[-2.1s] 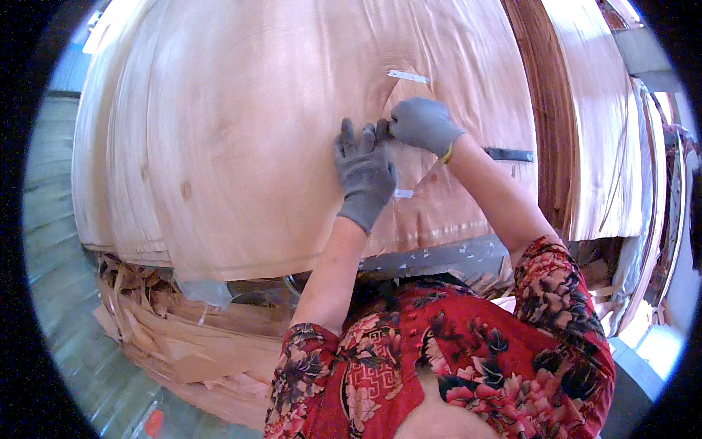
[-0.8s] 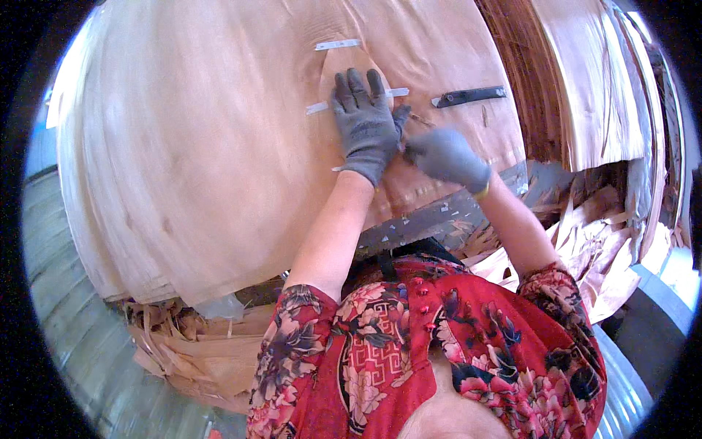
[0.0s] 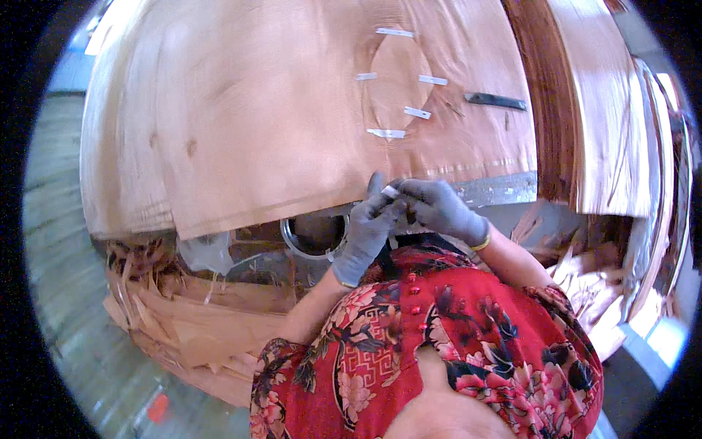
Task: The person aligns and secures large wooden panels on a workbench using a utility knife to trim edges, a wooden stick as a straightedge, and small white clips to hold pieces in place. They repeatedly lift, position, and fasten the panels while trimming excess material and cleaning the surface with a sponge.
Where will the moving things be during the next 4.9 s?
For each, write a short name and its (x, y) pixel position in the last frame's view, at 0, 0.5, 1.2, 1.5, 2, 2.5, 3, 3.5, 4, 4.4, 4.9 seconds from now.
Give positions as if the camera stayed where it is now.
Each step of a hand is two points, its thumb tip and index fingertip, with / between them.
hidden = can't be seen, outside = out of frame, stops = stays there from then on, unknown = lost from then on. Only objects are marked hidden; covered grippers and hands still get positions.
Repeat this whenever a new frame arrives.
black utility knife: (496, 101) (496, 101) (486, 96) (486, 97) (553, 195) (562, 212) (584, 214) (594, 205) (589, 201) (606, 190) (606, 210)
long thin bamboo stick: hidden hidden hidden hidden hidden (625, 149) (625, 149) (626, 139) (620, 133) (632, 133) (624, 109)
long white tape strip: (389, 192) (345, 259) (353, 238) (359, 227) stops
left hand: (399, 204)/(398, 187) (298, 261)/(309, 249) (341, 203)/(341, 208) (339, 199)/(336, 205) (322, 234)/(303, 220) (389, 191)/(359, 187) (553, 178)/(552, 157) (540, 201)/(548, 171) (543, 229)/(542, 203) (528, 234)/(522, 215) (499, 260)/(493, 246)
right hand: (400, 200)/(394, 191) (432, 222)/(420, 210) (498, 105)/(493, 89) (492, 100)/(493, 90) (548, 190)/(548, 186) (557, 209)/(552, 213) (584, 215)/(580, 216) (593, 203)/(593, 202) (590, 198)/(590, 197) (604, 186)/(604, 184) (602, 203)/(604, 197)

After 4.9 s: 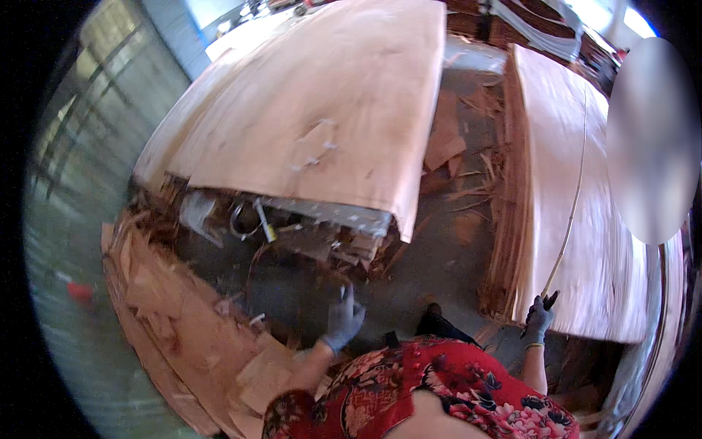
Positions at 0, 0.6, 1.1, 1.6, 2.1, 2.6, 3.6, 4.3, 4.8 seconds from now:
black utility knife: (546, 306) (422, 218) (382, 226) (343, 235) (316, 236) (308, 196) (547, 307) (629, 327) (638, 327)
long thin bamboo stick: (577, 189) (389, 103) (377, 94) (350, 151) (315, 228) hidden hidden (605, 346) hidden
large veneer sheet with taped oval patch: (324, 99) (324, 99) (266, 107) (280, 88) (332, 95) (311, 96) (549, 130) (622, 186) (623, 202)
oval veneer scrap with knot hole: hidden hidden hidden hidden hidden hidden (527, 186) (598, 224) (602, 243)
left hand: (361, 307)/(349, 281) (238, 226)/(234, 228) (207, 168)/(206, 170) (285, 141)/(284, 138) (366, 184)/(367, 187) (276, 134)/(275, 130) (584, 186)/(570, 167) (522, 224)/(516, 224) (532, 255)/(531, 252)
right hand: (538, 297)/(544, 291) (412, 208)/(410, 209) (383, 268)/(382, 271) (332, 236)/(333, 235) (306, 234)/(311, 231) (301, 192)/(301, 196) (560, 276)/(559, 279) (637, 306)/(637, 309) (637, 321)/(635, 325)

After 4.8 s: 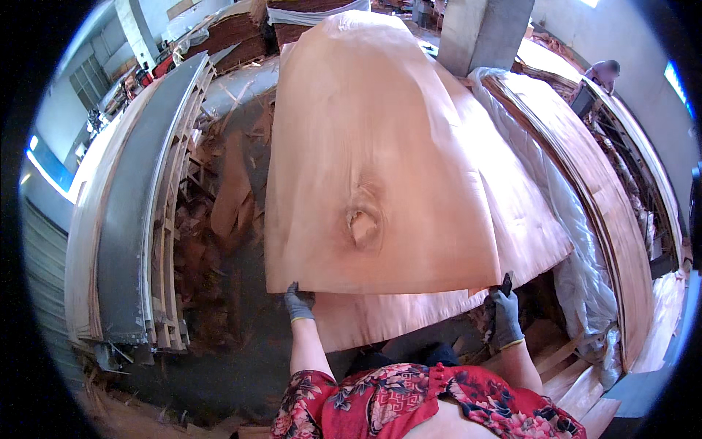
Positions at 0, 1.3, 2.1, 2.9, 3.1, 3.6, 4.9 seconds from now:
black utility knife: (503, 292) (567, 257) (568, 258) (559, 265) (558, 267) (552, 268) (505, 264)
large veneer sheet with taped oval patch: (373, 148) (398, 168) (401, 227) (421, 266) (428, 268) (424, 244) (420, 225)
oval veneer scrap with knot hole: (363, 222) (468, 249) (464, 245) (460, 247) (461, 250) (457, 254) (464, 248)
left hand: (293, 280)/(295, 275) (383, 321)/(385, 318) (388, 316)/(390, 322) (383, 321)/(380, 324) (379, 320)/(378, 325) (377, 325)/(375, 331) (459, 254)/(444, 230)
right hand: (493, 286)/(494, 293) (563, 257)/(562, 250) (562, 251)/(565, 242) (553, 262)/(554, 254) (551, 266)/(552, 259) (547, 267)/(549, 261) (498, 252)/(496, 255)

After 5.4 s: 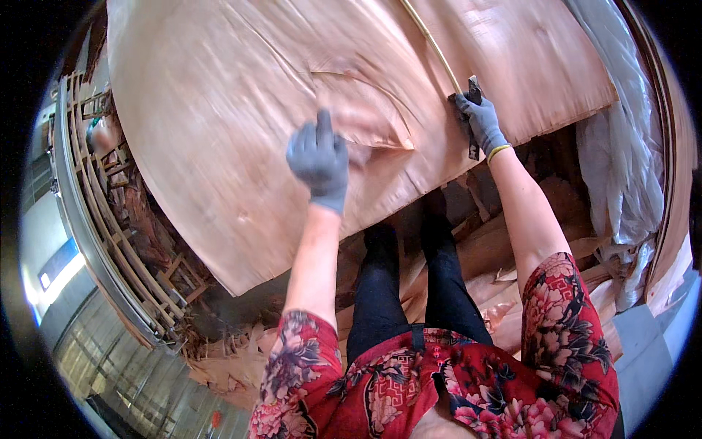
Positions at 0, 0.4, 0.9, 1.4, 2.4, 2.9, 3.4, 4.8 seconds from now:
black utility knife: (474, 115) (471, 113) (439, 150) (431, 147) (476, 162) (496, 169) (311, 204) (389, 169)
long thin bamboo stick: (429, 40) (432, 45) (405, 75) (399, 77) outside outside (159, 78) outside
large veneer sheet with taped oval patch: (313, 66) (313, 66) (313, 66) (313, 66) (313, 66) (227, 13) (191, 16) (191, 16)
oval veneer scrap with knot hole: (353, 130) (363, 311) hidden hidden hidden hidden hidden hidden
left hand: (333, 138)/(325, 117) (365, 309)/(359, 291) (393, 144)/(353, 111) (394, 144)/(387, 139) (301, 278)/(300, 279) (256, 235)/(264, 226) (277, 283)/(280, 277) (261, 317)/(260, 314)
right hand: (454, 95)/(454, 100) (452, 97)/(454, 103) (418, 149)/(426, 151) (414, 146)/(426, 146) (459, 138)/(461, 128) (470, 142)/(469, 140) (293, 186)/(295, 198) (361, 143)/(360, 153)

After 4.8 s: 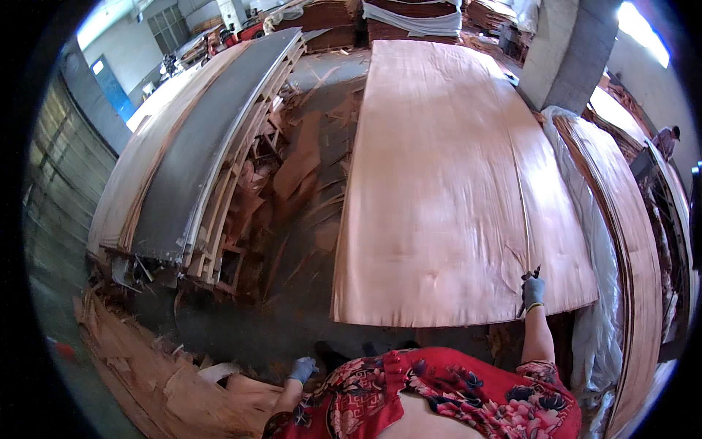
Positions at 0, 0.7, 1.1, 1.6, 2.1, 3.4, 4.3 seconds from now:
black utility knife: (531, 288) (355, 246) (203, 202) (135, 244) (140, 220) (109, 215) (103, 190)
long thin bamboo stick: (519, 181) (313, 129) (173, 153) (121, 210) (123, 214) (130, 202) (90, 217)
large veneer sheet with knot hole and split edge: (148, 143) (148, 143) (148, 143) (148, 143) (131, 204) (119, 180) (126, 184)
left hand: (319, 366)/(316, 363) (220, 320)/(222, 318) (203, 343)/(204, 338) (130, 280)/(137, 276) (115, 268)/(118, 271) (124, 243)/(125, 249) (92, 210)/(89, 218)
right hand: (527, 274)/(523, 279) (345, 225)/(347, 228) (196, 192)/(195, 198) (130, 242)/(132, 246) (135, 222)/(142, 226) (106, 217)/(108, 219) (101, 193)/(104, 194)

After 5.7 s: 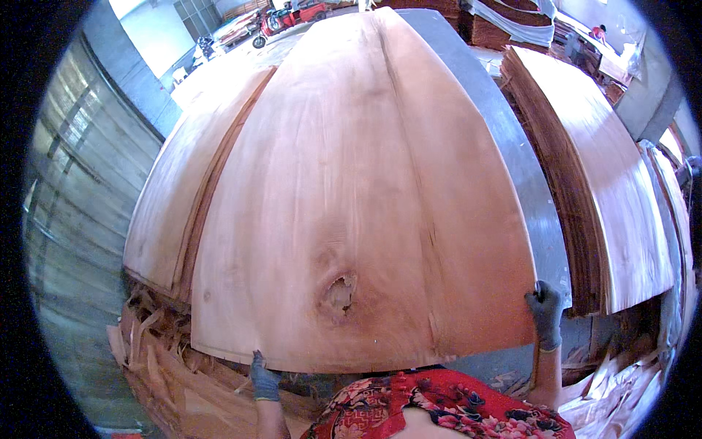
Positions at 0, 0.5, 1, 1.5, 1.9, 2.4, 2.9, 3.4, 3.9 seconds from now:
black utility knife: (540, 294) (506, 263) (498, 313) (452, 344) (512, 332) (557, 317) (524, 339) (518, 322) (512, 333)
long thin bamboo stick: (535, 357) (501, 327) (487, 332) (443, 338) (507, 298) (553, 292) (515, 192) (511, 205) (501, 177)
large veneer sheet with knot hole and split edge: (362, 181) (338, 163) (362, 196) (360, 173) (345, 181) (399, 170) (453, 171) (435, 183) (413, 165)
left hand: (253, 350)/(263, 345) (245, 294)/(255, 292) (279, 299)/(273, 295) (369, 285)/(359, 262) (374, 280)/(363, 259) (368, 278)/(359, 257) (326, 275)/(303, 262) (271, 292)/(269, 291) (263, 303)/(270, 299)
right hand: (532, 294)/(535, 294) (496, 260)/(499, 257) (487, 308)/(500, 302) (434, 348)/(441, 343) (518, 312)/(510, 292) (549, 300)/(548, 292) (525, 319)/(516, 324) (526, 297)/(517, 306) (517, 310)/(511, 316)

